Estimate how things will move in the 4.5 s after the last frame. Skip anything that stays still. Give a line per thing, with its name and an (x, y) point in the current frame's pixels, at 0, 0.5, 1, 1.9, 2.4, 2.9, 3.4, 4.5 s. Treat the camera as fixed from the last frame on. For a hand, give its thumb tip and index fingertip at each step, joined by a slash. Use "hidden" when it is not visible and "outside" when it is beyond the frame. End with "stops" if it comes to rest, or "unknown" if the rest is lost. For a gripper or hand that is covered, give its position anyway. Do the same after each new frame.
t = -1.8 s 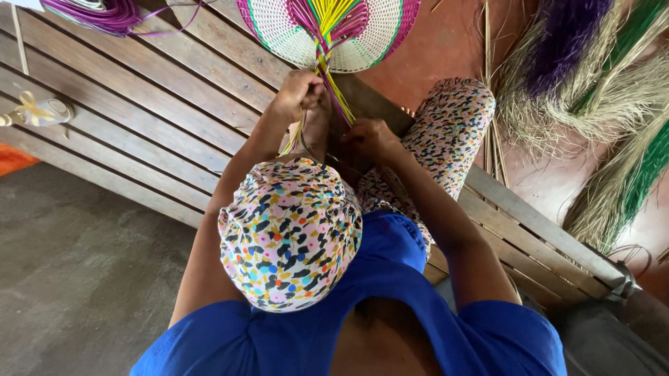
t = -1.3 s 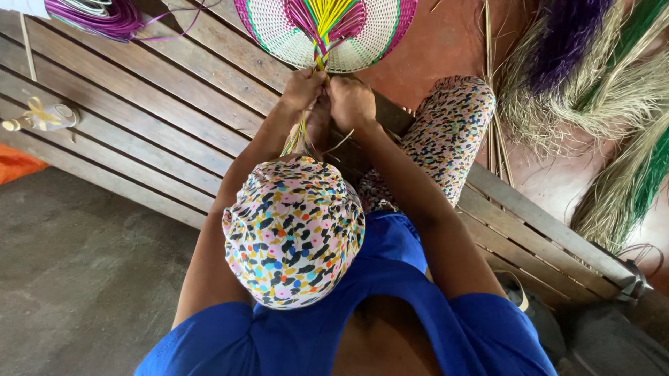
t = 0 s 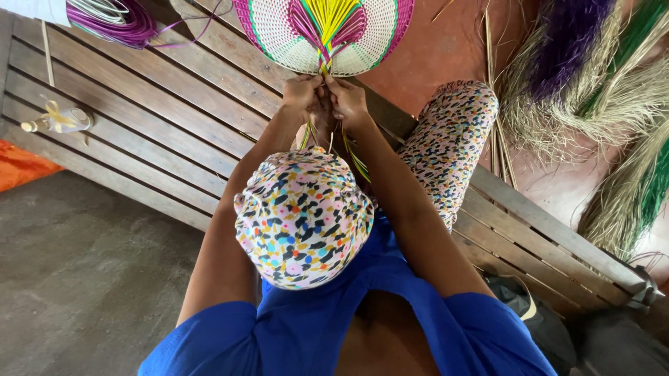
round woven straw fan, magenta, white and yellow: (326, 15) (338, 10) (364, 4) (377, 24) (279, 13) (215, 23) (337, 46) (327, 43)
left hand: (320, 76)/(322, 79) (320, 28)/(317, 47) (355, 14)/(353, 39) (400, 96)/(399, 77) unknown
right hand: (327, 76)/(330, 80) (339, 24)/(334, 32) outside/(381, 14) (387, 62)/(372, 50) (306, 103)/(308, 91) (318, 67)/(299, 41) (374, 72)/(380, 59) (298, 120)/(297, 107)

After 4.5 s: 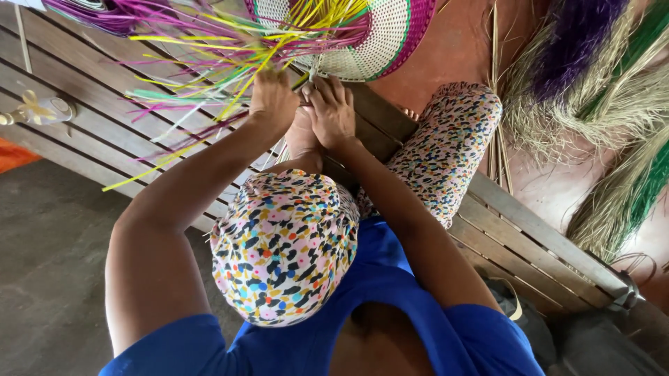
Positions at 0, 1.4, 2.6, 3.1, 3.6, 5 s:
round woven straw fan, magenta, white and yellow: (340, 21) (313, 20) (314, 35) (316, 42) (314, 42) (324, 38)
left hand: (286, 98)/(283, 96) (326, 137)/(334, 111) (324, 88)/outside (295, 2)/outside (277, 36)/(279, 41) (235, 7)/(222, 18)
right hand: (306, 103)/(306, 89) (461, 81)/(457, 91) (347, 26)/(352, 17) outside (305, 75)/(315, 27) (526, 50)/(559, 60)

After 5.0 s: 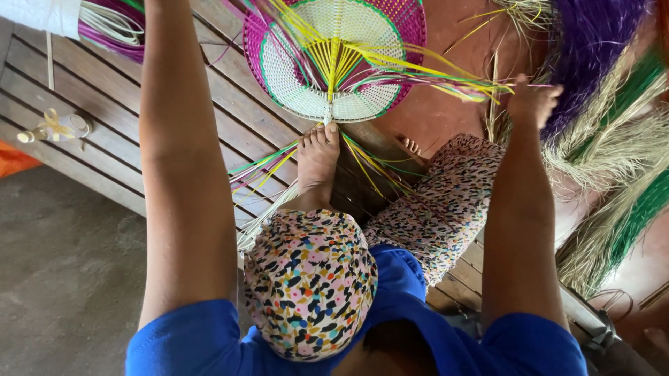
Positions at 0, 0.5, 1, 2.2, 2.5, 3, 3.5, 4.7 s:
round woven straw fan, magenta, white and yellow: (334, 47) (330, 40) (323, 32) (331, 29) (329, 26) (326, 20) (325, 30) (325, 35)
left hand: (252, 8)/(238, 19) (294, 88)/(296, 81) (268, 150)/(271, 131) (276, 65)/(281, 64) (276, 55)/(272, 58) (284, 55)/(269, 63) (284, 103)/(276, 77) (181, 79)/(184, 77)
right hand: (526, 75)/(556, 87) (462, 74)/(462, 68) (295, 67)/(283, 79) (294, 69)/(285, 72) (331, 106)/(328, 87) (354, 160)/(338, 145) (417, 220)/(416, 196) outside

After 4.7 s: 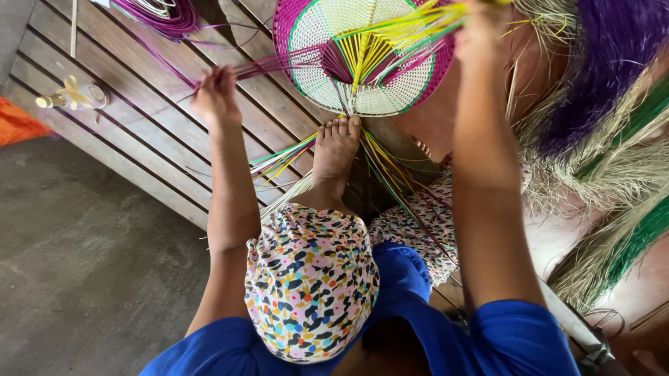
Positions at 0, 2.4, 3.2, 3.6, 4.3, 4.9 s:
round woven straw fan, magenta, white and yellow: (363, 40) (355, 26) (353, 22) (358, 22) (357, 29) (359, 31)
left hand: (212, 71)/(215, 69) (400, 121)/(396, 122) (330, 89)/(352, 62) (411, 168)/(399, 190) (383, 76)/(384, 82) (363, 79)/(368, 94)

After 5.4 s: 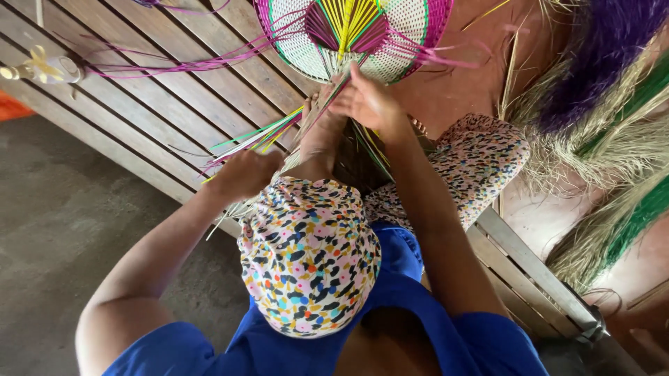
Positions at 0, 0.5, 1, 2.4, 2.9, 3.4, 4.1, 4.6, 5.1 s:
round woven straw fan, magenta, white and yellow: (350, 15) (352, 13) (354, 6) (361, 18) (361, 4) (362, 6) (360, 2) stops
left hand: (274, 166)/(273, 168) (343, 66)/(357, 88) (285, 116)/(290, 108) outside (367, 128)/(372, 103) (351, 24)/(366, 36) (376, 14)/outside (341, 87)/(337, 87) (271, 179)/(262, 143)
right hand: (353, 64)/(338, 79) (317, 126)/(316, 138) (318, 128)/(336, 55) unknown

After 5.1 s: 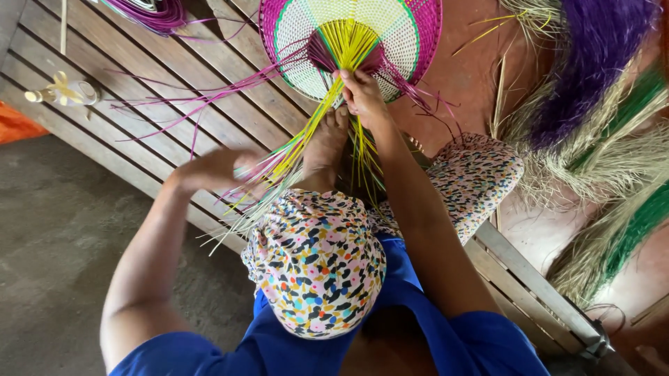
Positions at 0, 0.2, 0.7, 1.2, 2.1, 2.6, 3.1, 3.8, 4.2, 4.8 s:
left hand: (268, 196)/(260, 161) (336, 116)/(324, 81) (370, 30)/(377, 46) (310, 153)/(310, 142) (318, 59)/(303, 56) (341, 82)/(327, 75) (434, 213)/(399, 209) (337, 62)/(336, 86) (343, 77)/(341, 86) (345, 82)/(339, 93)
right hand: (343, 70)/(338, 73) (355, 69)/(346, 74) (348, 80)/(348, 87) (343, 73)/(333, 79) (339, 70)/(336, 78) (344, 84)/(347, 87) (339, 76)/(341, 80) (345, 77)/(342, 84) (351, 86)/(357, 86) (353, 96)/(365, 98)

